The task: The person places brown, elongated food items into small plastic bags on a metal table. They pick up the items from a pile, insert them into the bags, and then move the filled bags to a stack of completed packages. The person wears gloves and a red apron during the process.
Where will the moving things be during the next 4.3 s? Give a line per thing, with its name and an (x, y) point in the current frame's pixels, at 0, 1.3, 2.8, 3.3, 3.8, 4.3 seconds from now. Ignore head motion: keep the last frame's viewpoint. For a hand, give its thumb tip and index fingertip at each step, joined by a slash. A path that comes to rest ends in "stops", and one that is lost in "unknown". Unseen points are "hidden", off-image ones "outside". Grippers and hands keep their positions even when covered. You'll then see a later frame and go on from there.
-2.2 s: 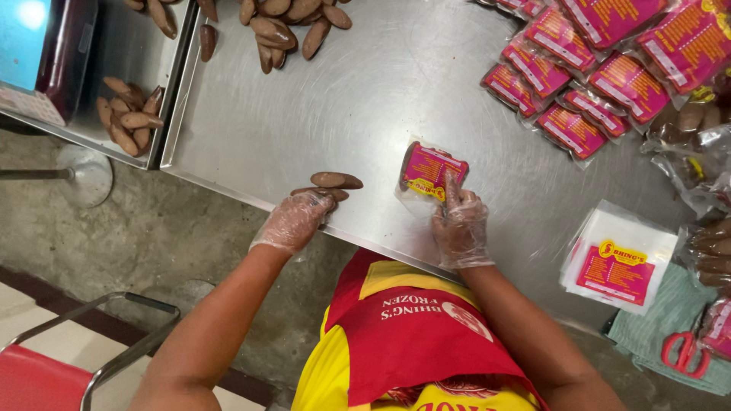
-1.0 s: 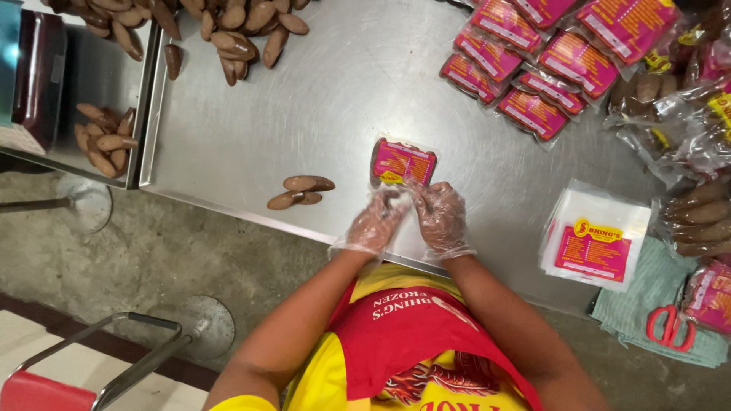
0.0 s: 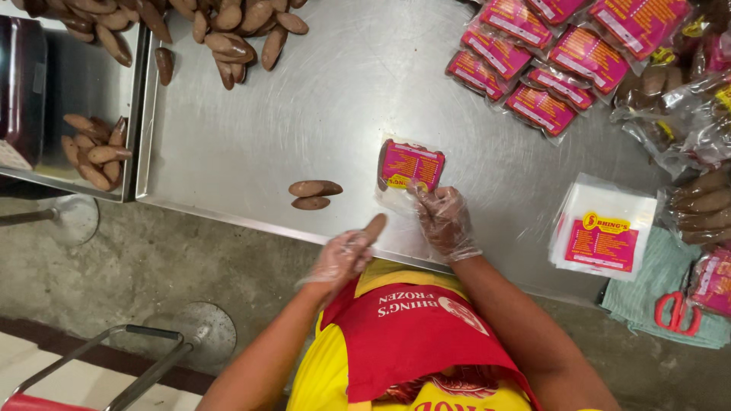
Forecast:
brown sausage: (311, 203) (384, 236) hidden hidden hidden hidden
brown sausage: (315, 188) (315, 188) (376, 229) hidden hidden hidden
left hand: (364, 241)/(368, 243) (389, 244)/(386, 251) (366, 240)/(372, 242) (398, 197)/(406, 199) (391, 181)/(394, 175) (375, 194)/(390, 158)
right hand: (417, 203)/(410, 183) (404, 206)/(394, 195) (404, 199)/(400, 185) (403, 208)/(397, 195) (434, 200)/(438, 168) (434, 205)/(426, 189)

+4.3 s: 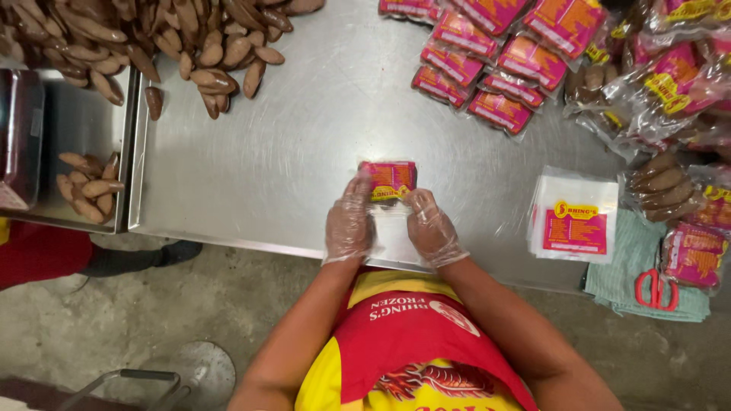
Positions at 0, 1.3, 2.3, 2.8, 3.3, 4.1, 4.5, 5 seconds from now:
pink-labelled plastic bag: (387, 183) (441, 229) (398, 215) (403, 216) (377, 180) (371, 15) stops
bunch of brown sausages: (89, 186) (89, 186) (89, 186) (89, 186) (89, 186) (89, 186) (89, 186) (102, 207)
left hand: (358, 209)/(369, 174) (438, 221)/(438, 185) (386, 221)/(384, 221) (396, 227)/(397, 210) (372, 173)/(367, 162) (350, 67)/(342, 49) (185, 218)/(176, 205) (76, 193)/(68, 198)
right hand: (415, 214)/(405, 199) (440, 203)/(418, 220) (418, 222)/(412, 215) (421, 201)/(419, 194) (388, 185)/(402, 161) (383, 161)/(383, 147) (379, 137)/(376, 125) (367, 142)/(364, 132)

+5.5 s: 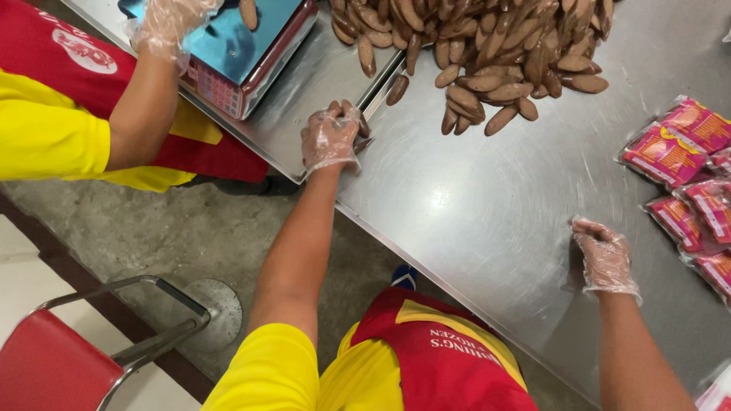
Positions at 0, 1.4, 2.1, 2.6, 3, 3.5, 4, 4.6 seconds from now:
bunch of brown sausages: (343, 130) (394, 179) (405, 194) (407, 194) (405, 187) (406, 191) (423, 179) (414, 191)
brown sausage: hidden hidden (422, 220) (422, 220) (419, 215) (410, 228) (355, 250) (294, 274)
left hand: (354, 115)/(342, 109) (374, 168)/(346, 147) (413, 187)/(407, 165) (413, 183)/(404, 163) (412, 182)/(403, 159) (411, 183)/(402, 161) (426, 182)/(425, 153) (336, 364)/(340, 358)
right hand: (577, 235)/(577, 225) (452, 199)/(455, 171) (448, 186)/(436, 161) (436, 160)/(431, 165) (444, 215)/(444, 214) (444, 260)/(433, 246) (443, 218)/(477, 189) (434, 226)/(449, 190)

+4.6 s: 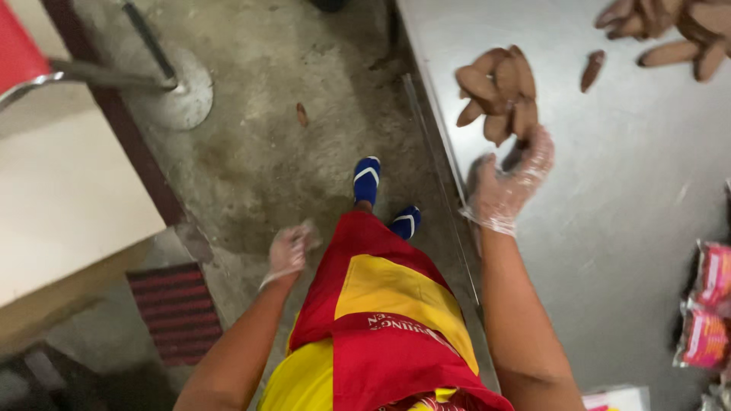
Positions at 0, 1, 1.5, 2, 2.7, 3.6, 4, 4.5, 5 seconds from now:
brown sausage: (302, 114) (302, 114) (287, 200) (315, 334) outside outside outside outside outside
left hand: (295, 226)/(301, 222) (294, 259)/(301, 255) (314, 279)/(316, 272) (318, 315)/(315, 311) (376, 364)/(380, 353) outside/(507, 401) (629, 405)/(629, 404) (643, 390)/(637, 387) (599, 387)/(599, 386)
right hand: (492, 157)/(543, 129) (315, 191)/(325, 185) (315, 179)/(320, 180) (359, 288)/(372, 284) outside outside outside outside outside

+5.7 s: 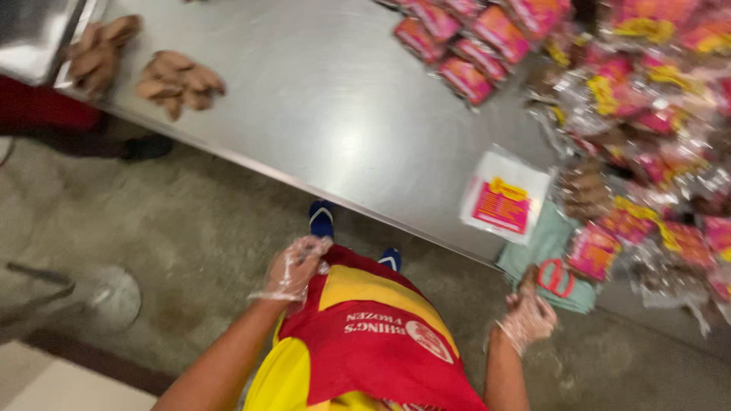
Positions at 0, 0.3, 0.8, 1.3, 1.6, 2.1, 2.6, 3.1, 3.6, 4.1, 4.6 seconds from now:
bunch of brown sausages: (178, 82) (178, 82) (216, 146) (285, 174) (278, 164) (264, 161) stops
brown sausage: (529, 282) (478, 251) (252, 144) (312, 178) stops
pink-labelled plastic bag: (505, 198) (505, 198) (505, 198) (505, 198) (453, 207) (449, 205) (451, 210) (455, 208) (461, 205) (451, 206) (443, 156)
left hand: (320, 249)/(324, 250) (155, 176)/(135, 162) (187, 120)/(184, 107) (278, 160)/(288, 139) (281, 135)/(288, 113) (427, 204)/(441, 200) (435, 192)/(434, 193) (434, 202)/(432, 203) (438, 193)/(437, 194) (430, 189)/(433, 190) (409, 151)/(415, 155)
right hand: (533, 274)/(538, 295) (474, 261)/(489, 242) (219, 139)/(237, 137) (306, 184)/(321, 167) (428, 228)/(446, 215) (443, 212)/(446, 207) (425, 227)/(437, 216) (446, 214)/(456, 206) (450, 217)/(461, 220) (453, 214)/(459, 208) (445, 198)/(457, 188)

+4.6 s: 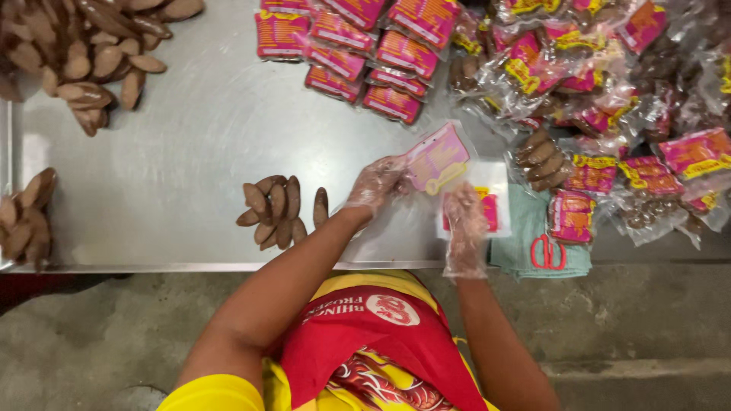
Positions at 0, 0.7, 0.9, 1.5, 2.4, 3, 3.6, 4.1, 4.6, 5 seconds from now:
brown sausage: (321, 208) (321, 208) (321, 208) (321, 208) (321, 248) (330, 200) (332, 202) (327, 200) stops
pink-labelled plastic bag: (436, 159) (169, 292) (112, 315) (86, 266) (272, 226) (278, 223) (273, 228) (270, 223) (259, 222) (257, 227)
brown sausage: hidden hidden hidden hidden (214, 219) (214, 219) (204, 218) (323, 255) (324, 203) (321, 201)
left hand: (402, 167)/(408, 167) (316, 227)/(306, 199) (282, 229)/(287, 207) (257, 207)/(258, 194) (316, 268)/(319, 264) (269, 239)/(267, 234) (222, 230)/(208, 223) (320, 266)/(327, 260) (310, 236)/(312, 230) (234, 224)/(227, 204)
right hand: (454, 200)/(461, 184) (311, 216)/(322, 214) (294, 235)/(302, 230) (298, 209)/(287, 193) (326, 224)/(316, 206) (343, 222)/(321, 207) (343, 222)/(331, 205) (341, 220)/(325, 199) (341, 223)/(323, 208) (345, 222)/(332, 191)

